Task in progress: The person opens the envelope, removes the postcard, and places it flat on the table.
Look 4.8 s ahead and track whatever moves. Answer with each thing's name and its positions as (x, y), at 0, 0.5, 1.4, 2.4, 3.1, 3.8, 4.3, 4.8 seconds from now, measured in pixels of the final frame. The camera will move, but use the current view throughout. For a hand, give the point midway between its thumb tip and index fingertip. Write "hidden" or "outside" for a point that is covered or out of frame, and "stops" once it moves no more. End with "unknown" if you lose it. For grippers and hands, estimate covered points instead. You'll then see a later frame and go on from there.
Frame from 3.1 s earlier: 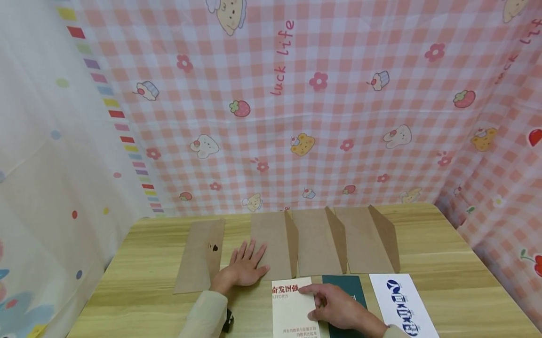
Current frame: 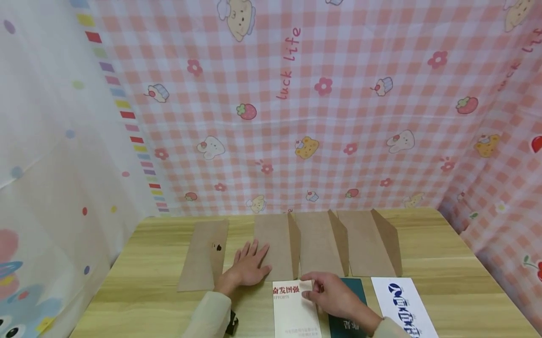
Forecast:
left hand: (268, 251) (267, 249) (249, 231) (210, 232) (200, 242) (204, 251) (206, 252) unknown
right hand: (297, 282) (289, 274) (265, 266) (248, 258) (233, 257) (215, 265) (210, 272) (211, 271)

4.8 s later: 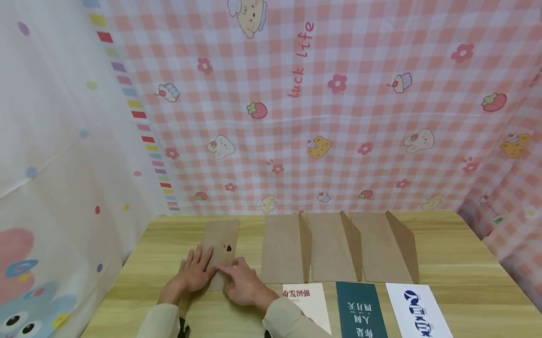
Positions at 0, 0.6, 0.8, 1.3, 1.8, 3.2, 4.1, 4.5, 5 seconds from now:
right hand: (221, 271) (222, 272) (224, 270) (232, 262) (238, 260) (239, 260) (237, 251) stops

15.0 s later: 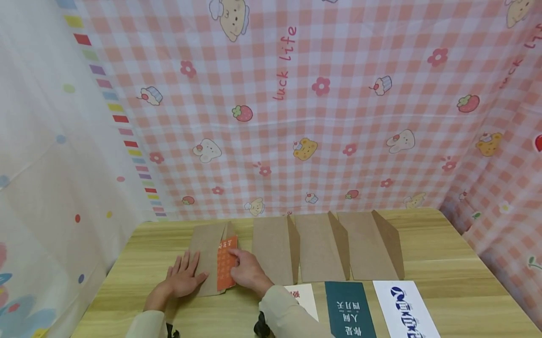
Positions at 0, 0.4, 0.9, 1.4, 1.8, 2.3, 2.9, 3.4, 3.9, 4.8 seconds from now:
orange postcard: (225, 263) (226, 263) (226, 264) (228, 265) (229, 264) (230, 264) (232, 264) (235, 263) (237, 262) (244, 263)
right hand: (232, 256) (233, 256) (233, 257) (235, 258) (236, 257) (238, 257) (239, 257) (242, 256) (245, 254) (252, 255)

